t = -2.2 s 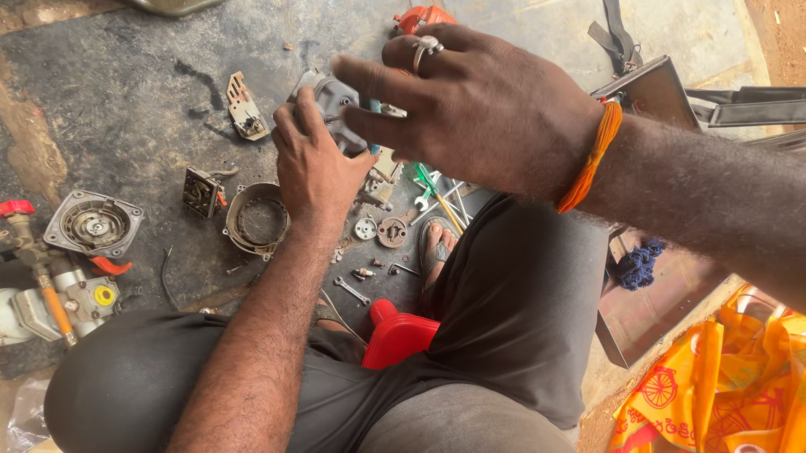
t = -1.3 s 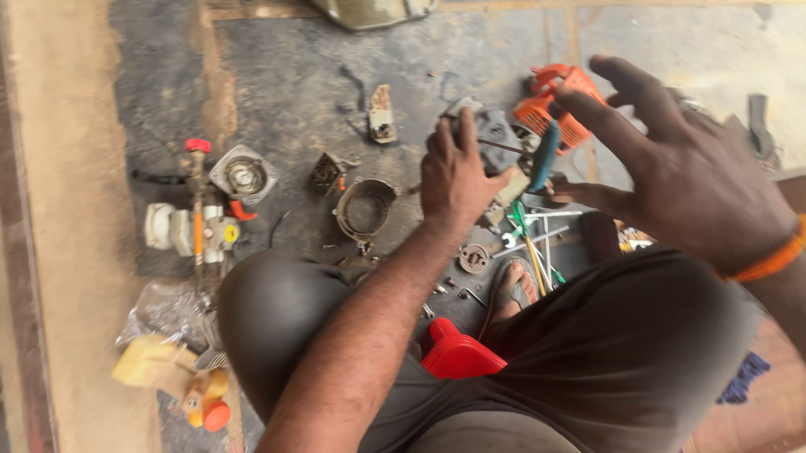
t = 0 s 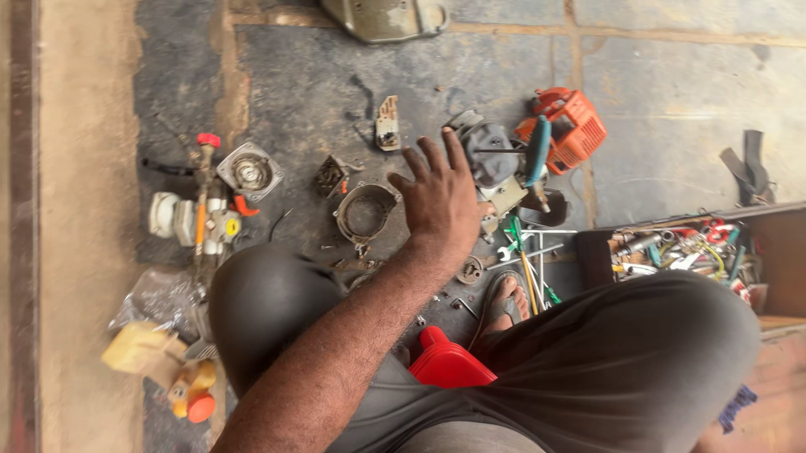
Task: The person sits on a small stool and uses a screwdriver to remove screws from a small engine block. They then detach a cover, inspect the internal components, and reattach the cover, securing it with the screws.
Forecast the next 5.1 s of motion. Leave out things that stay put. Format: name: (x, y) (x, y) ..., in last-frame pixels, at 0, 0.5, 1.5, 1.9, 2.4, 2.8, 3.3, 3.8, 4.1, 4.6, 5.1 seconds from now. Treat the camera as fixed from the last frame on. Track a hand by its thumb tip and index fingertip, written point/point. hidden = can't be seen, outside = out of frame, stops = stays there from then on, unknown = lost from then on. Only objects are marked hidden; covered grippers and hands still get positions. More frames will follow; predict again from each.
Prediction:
teal T-handle screwdriver: (528, 151) (528, 151) (528, 151) (528, 151) (528, 151) (528, 151) (528, 151) (528, 151) (528, 151) (523, 133) (512, 134)
smartphone: hidden hidden (453, 233) (134, 265) (226, 257) (219, 252) stops
left hand: (493, 210)/(442, 129) (475, 268)/(417, 173) (363, 328)/(390, 273) (101, 288)/(91, 276) (201, 256)/(194, 253) (199, 254)/(190, 250) (204, 266)/(190, 283) (505, 163)/(446, 81) (521, 181)/(464, 103) (512, 170)/(465, 111) (505, 172)/(455, 116)
right hand: (715, 336)/(733, 319) (690, 371)/(732, 354) (440, 345)/(529, 196) (488, 290)/(490, 169) (559, 251)/(562, 208) (545, 253)/(550, 206) (554, 255)/(556, 199) (552, 190)/(518, 126) (552, 168)/(527, 108) (532, 158)/(528, 79) (520, 196)/(485, 111)

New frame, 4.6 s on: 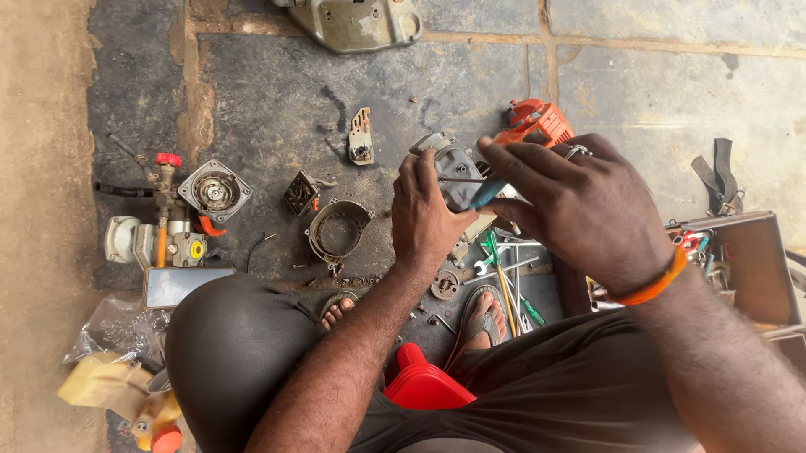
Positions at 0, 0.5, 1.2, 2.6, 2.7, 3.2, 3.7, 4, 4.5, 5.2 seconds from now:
teal T-handle screwdriver: (484, 184) (471, 190) (467, 192) (456, 209) (460, 189) (458, 197) (478, 200) (464, 204) (478, 198) (466, 197)
left hand: (480, 207)/(428, 149) (472, 210)/(418, 156) stops
right hand: (491, 216)/(484, 135) (477, 261)/(437, 176) (473, 186)/(476, 148) (479, 223)/(438, 176) (467, 197)/(464, 148) (484, 240)/(440, 183) (448, 221)/(469, 135) (480, 249)/(451, 198) (476, 171)/(472, 162) (480, 233)/(457, 191)

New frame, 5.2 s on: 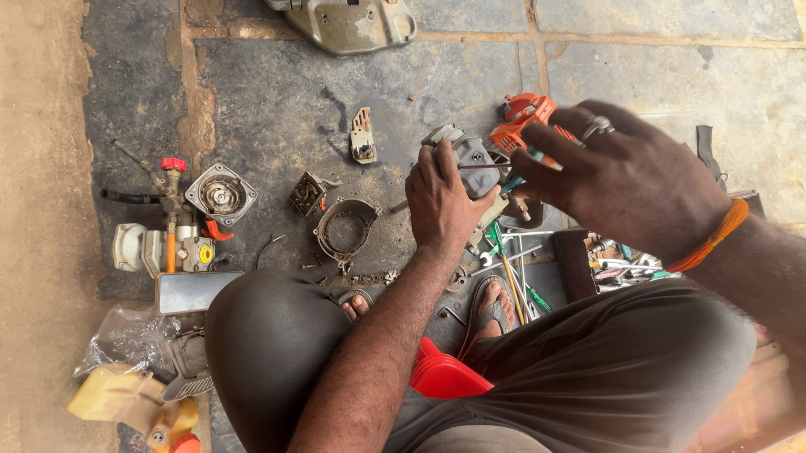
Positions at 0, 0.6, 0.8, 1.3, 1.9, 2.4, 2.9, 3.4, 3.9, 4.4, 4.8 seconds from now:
teal T-handle screwdriver: (508, 169) (510, 171) (508, 176) (507, 170) (514, 169) (507, 170) (511, 169) (505, 168) (506, 180) (504, 173) (481, 167)
right hand: (531, 197)/(509, 157) (514, 149)/(514, 128) (507, 174)/(509, 158) (556, 195)/(505, 162) (515, 176)/(507, 130) (545, 203)/(502, 162) (517, 140)/(511, 134) (554, 188)/(505, 155) (495, 172)/(520, 111) (550, 196)/(501, 162) (486, 172)/(485, 130)

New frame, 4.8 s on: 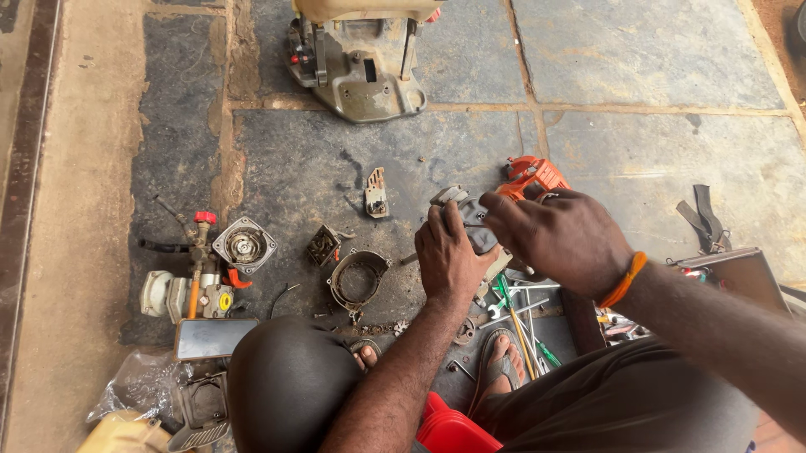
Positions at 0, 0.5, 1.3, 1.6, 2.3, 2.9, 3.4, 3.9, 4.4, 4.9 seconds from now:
teal T-handle screwdriver: (484, 228) (507, 230) (510, 239) (499, 238) (504, 231) (505, 235) (494, 220) (507, 229) (499, 229) (506, 227)
right hand: (488, 233)/(486, 196) (522, 261)/(493, 213) (507, 268)/(488, 195) (537, 244)/(498, 210) (528, 254)/(500, 210) (491, 258)/(495, 203) (475, 222)/(479, 198) (478, 231)/(498, 189) (495, 244)/(509, 226) (497, 240)/(511, 229)

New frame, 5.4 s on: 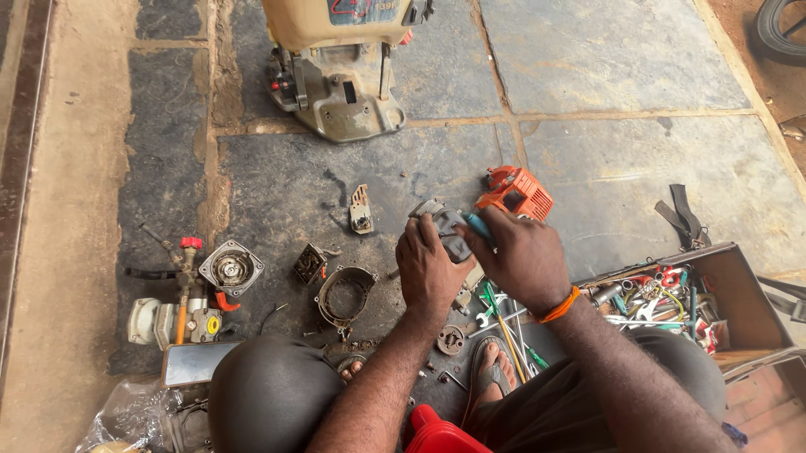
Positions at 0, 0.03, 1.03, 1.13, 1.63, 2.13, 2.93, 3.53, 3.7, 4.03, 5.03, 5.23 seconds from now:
teal T-handle screwdriver: (474, 225) (477, 224) (513, 239) (514, 235) (465, 243) (453, 246) (449, 237) (454, 239) (450, 238) (463, 252) (465, 256) (472, 253)
left hand: (478, 255)/(424, 214) (478, 255)/(424, 214) (487, 263)/(426, 213) (487, 264)/(425, 213) (481, 264)/(418, 213) (479, 264)/(422, 217) (473, 255)/(419, 210) (457, 243)/(424, 212) (453, 242)/(424, 213) (474, 262)/(428, 213) (484, 262)/(435, 213) (457, 253)/(437, 210)
right hand: (459, 233)/(483, 228) (462, 230)/(486, 226) (529, 249)/(519, 236) (531, 245)/(521, 232) (503, 257)/(474, 236) (498, 262)/(455, 240) (462, 283)/(447, 272) (436, 249)/(453, 233) (429, 241)/(455, 227) (449, 275)/(444, 224) (444, 273)/(461, 247) (453, 254)/(463, 248)

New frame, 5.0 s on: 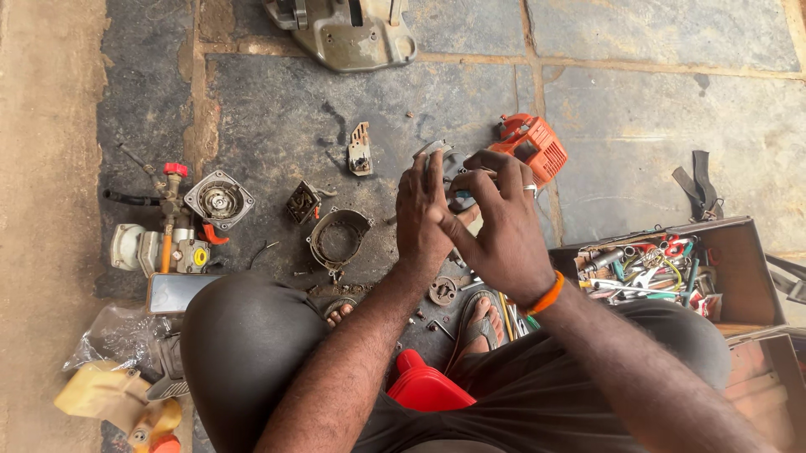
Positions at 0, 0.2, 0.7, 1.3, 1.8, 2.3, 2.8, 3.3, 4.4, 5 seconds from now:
teal T-handle screwdriver: (461, 198) (468, 195) (477, 191) (518, 167) (491, 174) (498, 171) (505, 175) (475, 169) (496, 170) (496, 171)
left hand: (481, 210)/(434, 150) (454, 198)/(436, 148) (487, 213)/(437, 150) (478, 179)/(462, 153) (472, 177)/(461, 161) (469, 177)/(458, 162) (461, 176)/(450, 161) (460, 175)/(450, 163) (481, 202)/(421, 150) (479, 201)/(420, 151)
right hand: (435, 215)/(458, 187) (447, 195)/(459, 189) (484, 212)/(475, 182) (527, 179)/(524, 157) (506, 189)/(487, 146) (493, 180)/(498, 138) (496, 193)/(499, 123) (478, 180)/(477, 132) (493, 125)/(495, 141) (484, 165)/(500, 121)

